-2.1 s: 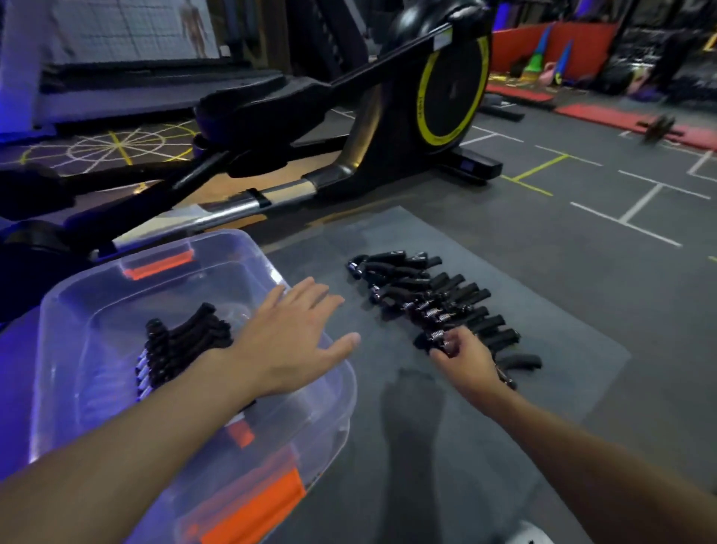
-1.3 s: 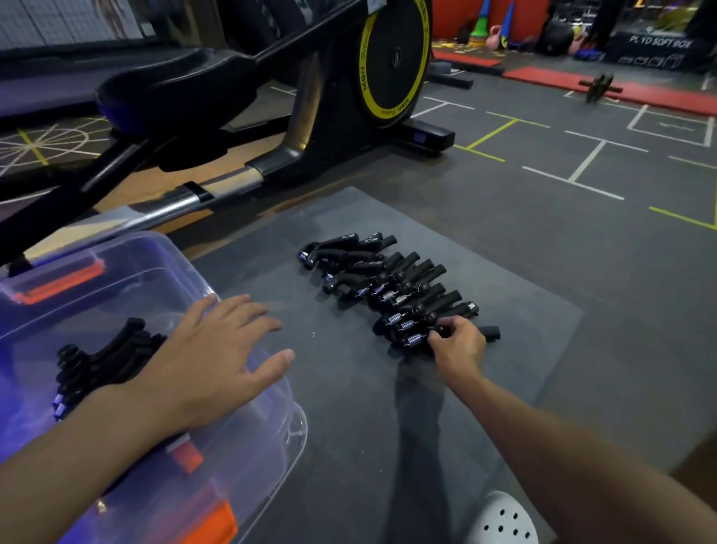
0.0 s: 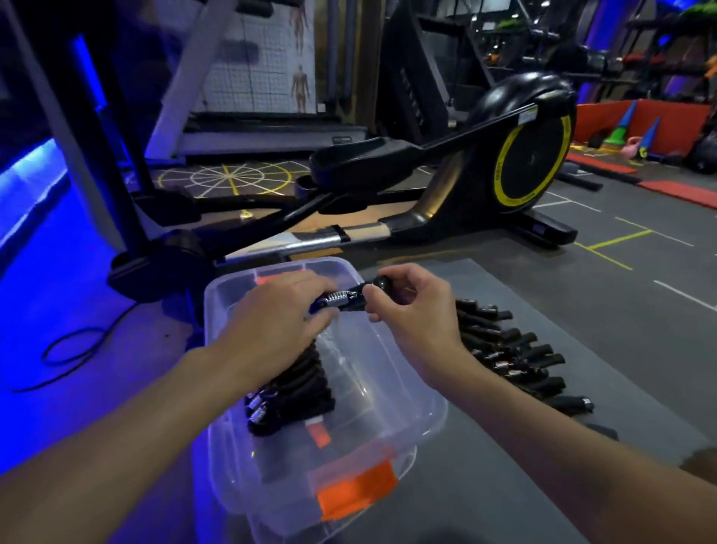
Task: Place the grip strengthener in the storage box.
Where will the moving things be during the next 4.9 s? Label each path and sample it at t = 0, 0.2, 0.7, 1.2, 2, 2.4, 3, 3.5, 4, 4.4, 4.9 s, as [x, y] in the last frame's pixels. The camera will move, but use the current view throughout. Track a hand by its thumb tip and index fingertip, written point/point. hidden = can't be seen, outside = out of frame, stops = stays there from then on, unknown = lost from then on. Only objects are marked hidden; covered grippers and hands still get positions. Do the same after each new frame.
black grip strengthener: [354, 301] [314, 313] [291, 325] [292, 357] [286, 387] [285, 410] [290, 411] stops
left hand: [339, 311]/[344, 288] [291, 307]/[297, 296] [263, 321]/[265, 314] [281, 341]/[288, 336] [236, 361]/[228, 327] [231, 366]/[220, 322] stops
right hand: [369, 289]/[373, 279] [330, 294]/[334, 285] [330, 329]/[329, 307] [326, 346]/[320, 332] [318, 375]/[315, 369] [318, 391]/[311, 386] [332, 397]/[324, 387] [330, 399]/[324, 377] [321, 395]/[322, 366] [317, 394]/[318, 365] [319, 400]/[321, 368]

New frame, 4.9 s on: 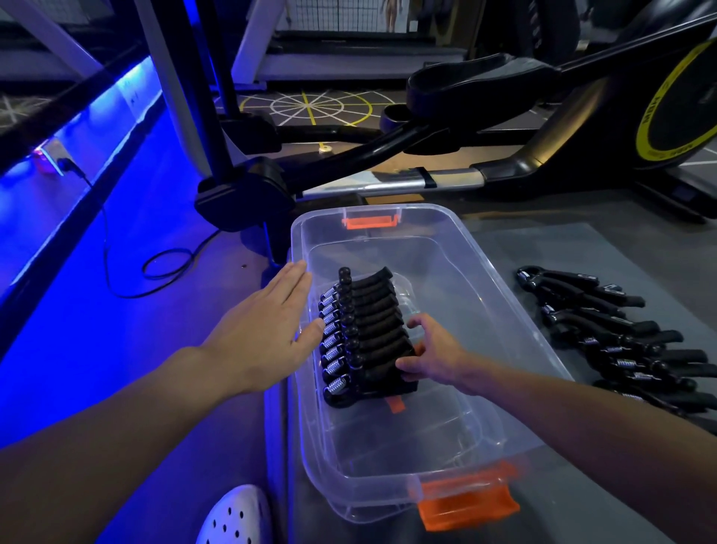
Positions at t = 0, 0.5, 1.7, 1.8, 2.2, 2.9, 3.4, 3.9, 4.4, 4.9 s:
black grip strengthener: hidden hidden [685, 400] [685, 400] [668, 403] [674, 405] [662, 335] [551, 274] [402, 295] [396, 312]
left hand: [320, 320]/[309, 265] [323, 324]/[310, 264] [623, 364]/[585, 310] [629, 369]/[590, 319] [614, 378]/[572, 355] [614, 372]/[574, 359] [627, 338]/[601, 317] [515, 294]/[521, 251] [363, 284]/[369, 283] [357, 307]/[362, 303]
right hand: [400, 365]/[404, 330] [398, 363]/[407, 330] [650, 398]/[654, 395] [655, 413]/[665, 411] [644, 406]/[679, 400] [669, 407]/[676, 402] [688, 332]/[701, 335] [583, 259]/[592, 266] [443, 297]/[442, 273] [456, 315]/[451, 300]

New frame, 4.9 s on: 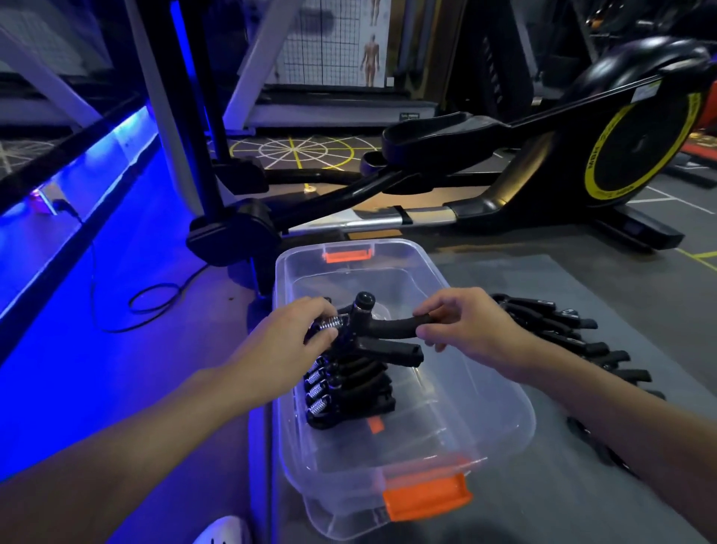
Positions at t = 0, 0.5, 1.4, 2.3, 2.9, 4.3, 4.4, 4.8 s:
black grip strengthener: [367, 332] [363, 385] [353, 412] [358, 408] [357, 411] [350, 412] [350, 413] [346, 408]
left hand: [335, 329]/[339, 326] [319, 348]/[316, 315] [308, 345]/[294, 299] stops
right hand: [419, 334]/[416, 321] [410, 376]/[405, 364] [391, 401]/[383, 386] [395, 396]/[393, 380] [386, 403]/[385, 376] [378, 404]/[382, 384] stops

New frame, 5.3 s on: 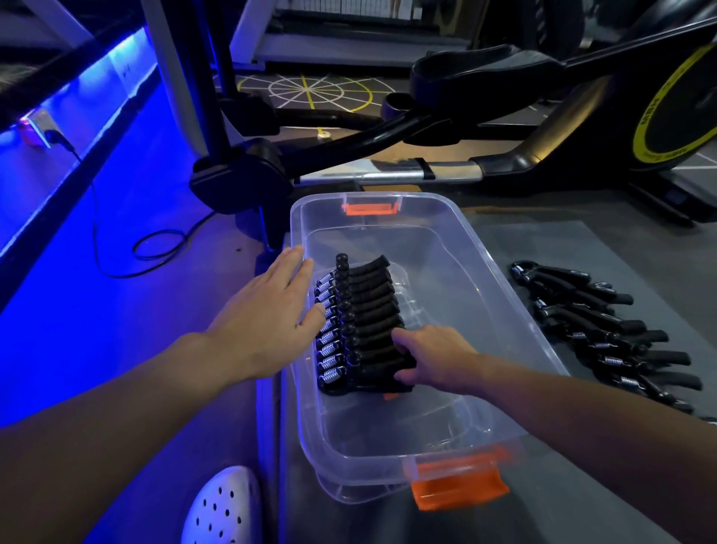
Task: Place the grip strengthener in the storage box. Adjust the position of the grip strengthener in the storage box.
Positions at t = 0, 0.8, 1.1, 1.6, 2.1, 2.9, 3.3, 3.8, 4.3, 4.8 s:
black grip strengthener: [362, 376] [403, 402] stops
clear plastic storage box with orange latches: [410, 332] [410, 332] [410, 332] [404, 330] [410, 318] [404, 320] [403, 320] [391, 331] [397, 330] [376, 338]
left hand: [322, 304]/[309, 257] [325, 343]/[323, 280] [295, 399]/[325, 298] [317, 400]/[331, 309] [356, 391]/[341, 331] [371, 307]/[346, 297] [344, 315]/[318, 291] [330, 296]/[314, 254] [341, 320]/[319, 286] [328, 288]/[313, 264]
right hand: [396, 372]/[403, 350] [431, 345]/[450, 318] [487, 390]/[521, 331] [500, 355]/[544, 310] [535, 329]/[576, 303] [528, 331]/[578, 282] [536, 321]/[568, 281] [522, 368]/[544, 326] [487, 304]/[520, 249] [483, 318]/[538, 270]

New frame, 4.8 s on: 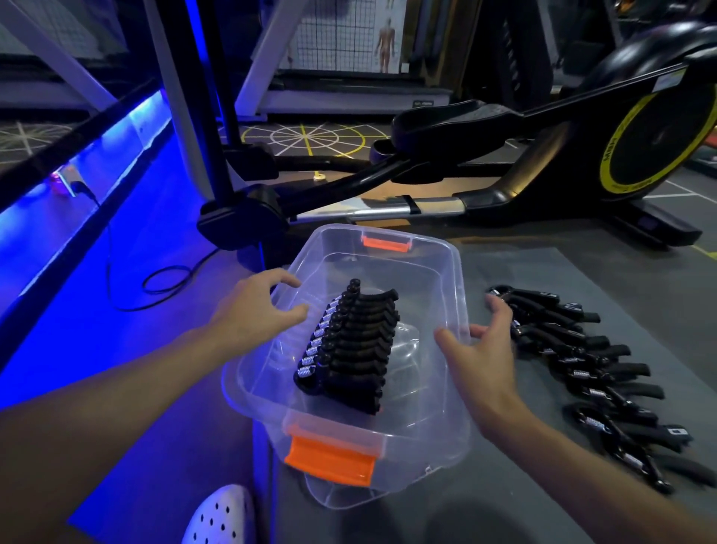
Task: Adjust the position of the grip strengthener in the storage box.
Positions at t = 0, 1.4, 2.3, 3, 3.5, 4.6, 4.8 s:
black grip strengthener: [338, 389] [338, 389] [338, 389] [338, 389] [338, 389] [313, 351] [313, 354]
clear plastic storage box with orange latches: [356, 353] [389, 359] [382, 341] [358, 335] [353, 337] [368, 334] [368, 334]
left hand: [311, 308]/[300, 290] [320, 315]/[316, 287] [309, 304]/[286, 275] [293, 265]/[287, 252] [275, 285]/[270, 253] [315, 346]/[305, 331] [316, 348]/[306, 333]
right hand: [439, 330]/[483, 289] [471, 321]/[510, 282] [475, 268]/[508, 246] [490, 339]/[516, 304] [478, 332]/[489, 298] [379, 343]/[376, 294] [379, 340]/[377, 293]

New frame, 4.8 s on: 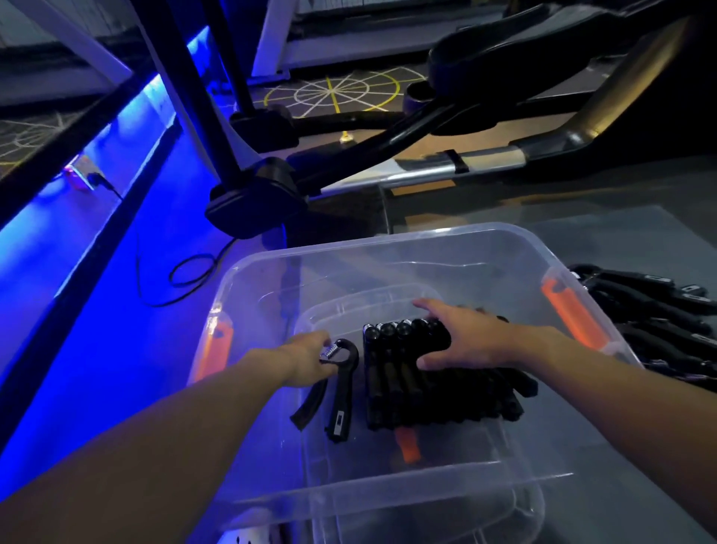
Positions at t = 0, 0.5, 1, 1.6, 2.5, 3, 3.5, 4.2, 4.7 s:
black grip strengthener: [330, 384] [346, 377] [357, 380] [358, 381] [363, 361] stops
black grip strengthener: hidden hidden hidden hidden outside outside outside outside [454, 333]
left hand: [338, 364]/[327, 342] [344, 347]/[341, 329] [366, 346]/[363, 340] [372, 346]/[365, 333] [690, 398]/[629, 352] [688, 396]/[634, 356] [691, 397]/[642, 356] [577, 307]/[566, 261] [391, 263]/[364, 230]
right hand: [416, 363]/[412, 295] [417, 360]/[415, 293] [420, 361]/[416, 294] [424, 365]/[420, 299] [695, 427]/[697, 418] [679, 360]/[701, 350] [672, 332]/[685, 327] outside [504, 270]/[529, 301]

